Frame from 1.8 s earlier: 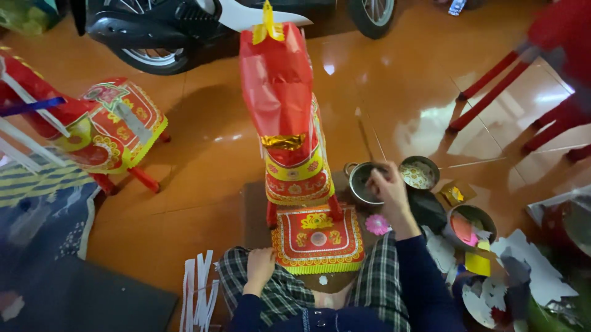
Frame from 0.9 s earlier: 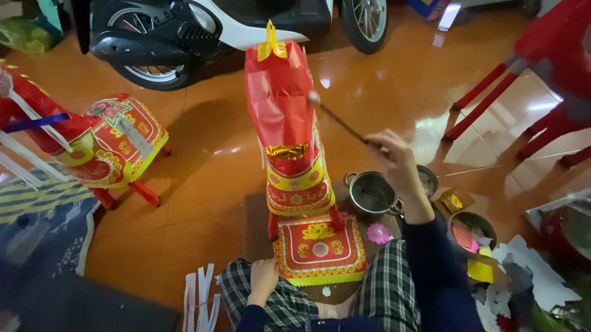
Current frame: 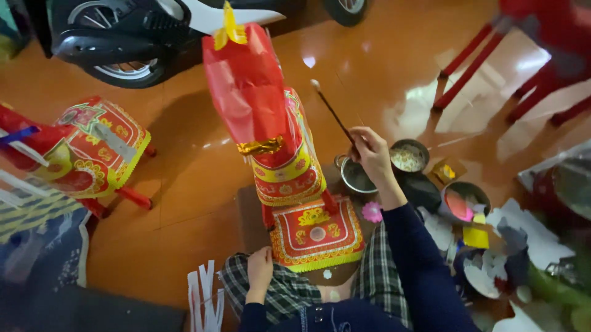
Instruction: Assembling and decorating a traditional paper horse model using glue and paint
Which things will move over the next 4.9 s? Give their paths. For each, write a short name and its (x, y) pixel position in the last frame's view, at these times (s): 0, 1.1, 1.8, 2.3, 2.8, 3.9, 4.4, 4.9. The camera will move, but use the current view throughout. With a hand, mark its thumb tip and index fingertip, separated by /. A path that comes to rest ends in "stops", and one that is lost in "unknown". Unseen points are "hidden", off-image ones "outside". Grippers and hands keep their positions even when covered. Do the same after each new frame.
wooden glue brush with white tip: (336, 117) (362, 183) (264, 86) (261, 86) (307, 98) (320, 59) (305, 65) (333, 59)
left hand: (269, 250)/(275, 249) (264, 206)/(264, 193) (250, 141)/(235, 114) (254, 141)/(248, 117) (252, 142)/(245, 117) (254, 140)/(229, 111) (256, 140)/(232, 113) (258, 140)/(239, 111)
right hand: (354, 135)/(349, 134) (367, 191)/(365, 198) (304, 70)/(281, 68) (246, 82)/(253, 109) (347, 86)/(326, 87) (344, 46)/(336, 54) (321, 44)/(315, 60) (362, 72)/(357, 64)

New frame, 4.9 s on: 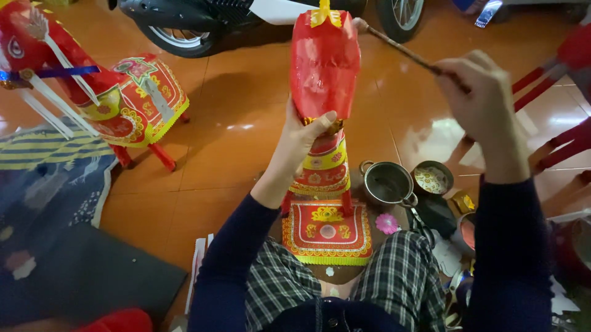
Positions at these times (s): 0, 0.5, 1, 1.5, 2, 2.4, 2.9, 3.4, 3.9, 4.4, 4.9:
wooden glue brush with white tip: (414, 57) (398, 191) (394, 196) (377, 201) (343, 172) (313, 173) (319, 179) (355, 176) (346, 172) (321, 168) (351, 166)
left hand: (334, 113)/(313, 87) (281, 173)/(287, 154) (268, 232)/(275, 226) (271, 229)/(279, 223) (283, 136)/(314, 123) (281, 119)/(312, 116) (286, 121)/(320, 112) (284, 122)/(313, 120) (281, 123)/(312, 118) stops
right hand: (439, 75)/(436, 66) (398, 201)/(402, 200) (391, 215)/(391, 209) (375, 210)/(377, 214) (340, 196)/(338, 186) (311, 187)/(307, 180) (319, 195)/(314, 194) (352, 192)/(347, 191) (340, 195)/(341, 184) (328, 200)/(316, 192) (358, 186)/(346, 182)

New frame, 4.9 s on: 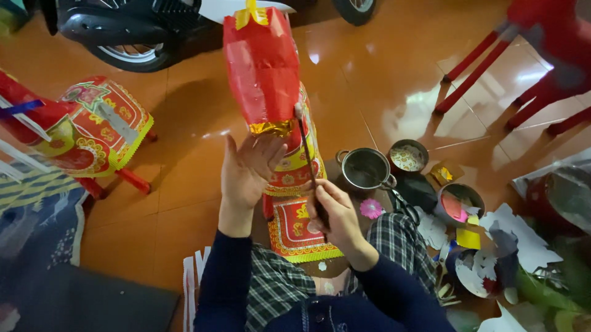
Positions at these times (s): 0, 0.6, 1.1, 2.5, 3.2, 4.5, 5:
wooden glue brush with white tip: (309, 168) (370, 174) (373, 185) (215, 50) hidden hidden hidden
left hand: (227, 134)/(259, 130) (255, 177)/(268, 166) (249, 241)/(250, 240) (281, 214)/(268, 201) (279, 212)/(274, 204) outside outside
right hand: (319, 187)/(307, 185) (375, 187)/(376, 188) (369, 196)/(369, 193) (256, 34)/(243, 25) (215, 103)/(218, 91) (359, 209)/(357, 208) (369, 227)/(367, 225)

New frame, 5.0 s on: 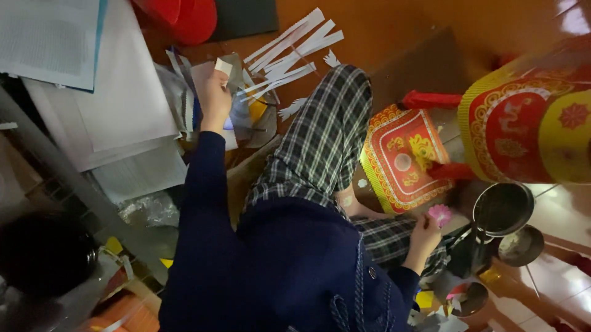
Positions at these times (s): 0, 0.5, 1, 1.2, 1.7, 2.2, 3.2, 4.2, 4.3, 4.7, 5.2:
shiny blue foil strip: (238, 116) (250, 107) (374, 170) (430, 194) (420, 194) (441, 200) (506, 213) outside outside outside outside
left hand: (225, 77)/(226, 80) (233, 107)/(231, 108) (375, 157)/(377, 158) (415, 198)/(418, 201) (403, 157)/(398, 159) (409, 152)/(406, 153) (427, 73)/(426, 76) outside outside outside outside
right hand: (424, 217)/(424, 213) (427, 216)/(428, 215) (436, 202)/(434, 195) (434, 210)/(447, 194) (428, 224)/(433, 220) (466, 241)/(466, 242) outside outside outside outside outside

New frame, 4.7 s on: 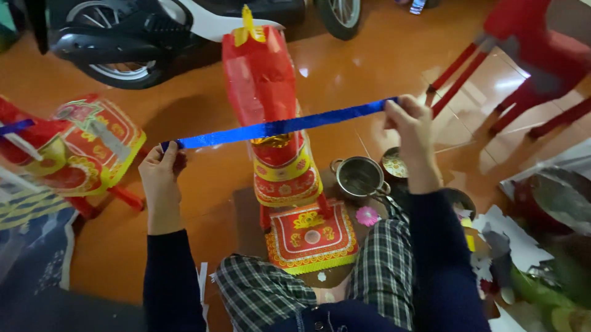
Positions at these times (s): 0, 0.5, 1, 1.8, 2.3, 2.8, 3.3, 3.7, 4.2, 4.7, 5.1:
shiny blue foil strip: (282, 126) (265, 132) (259, 129) (257, 132) (258, 132) (259, 131) (259, 129) stops
left hand: (174, 143)/(176, 150) (218, 124)/(217, 126) (237, 114)/(235, 107) (236, 114)/(235, 109) (234, 116)/(235, 113) (238, 110)/(237, 108) (239, 110)/(238, 108) (236, 125)/(238, 114) (237, 129)/(242, 116) (242, 126)/(245, 115) (226, 123)/(245, 130)
right hand: (386, 103)/(387, 108) (308, 105)/(309, 107) (285, 100)/(286, 102) (280, 103)/(283, 108) (279, 107)/(282, 107) (286, 111)/(279, 106) (286, 113)/(277, 107) (287, 113)/(282, 101) (287, 117)/(280, 104) (287, 115)/(279, 103) (292, 106)/(277, 102)

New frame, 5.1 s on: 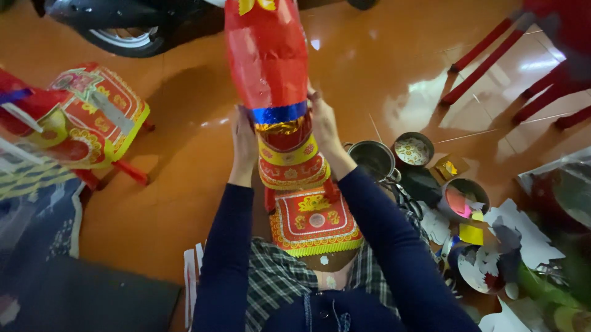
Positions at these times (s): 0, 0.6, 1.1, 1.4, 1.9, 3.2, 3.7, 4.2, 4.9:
shiny blue foil strip: (280, 113) (272, 113) (267, 117) (268, 130) stops
folded white paper strip: hidden hidden hidden hidden (199, 326) (212, 319) (279, 288) (339, 270) (326, 270)
left hand: (241, 105)/(261, 114) (241, 104)/(262, 96) (236, 103)/(255, 87) (186, 154)/(204, 142) outside (205, 312)/(203, 311) (241, 268)/(238, 263) (205, 264)/(199, 270) (205, 262)/(201, 265)
right hand: (316, 89)/(298, 82) (306, 96)/(296, 82) (310, 95)/(290, 93) (341, 135)/(329, 133) (375, 240)/(379, 245) (361, 249)/(362, 252) (294, 258)/(295, 255) (340, 248)/(342, 246) (333, 247)/(336, 247)

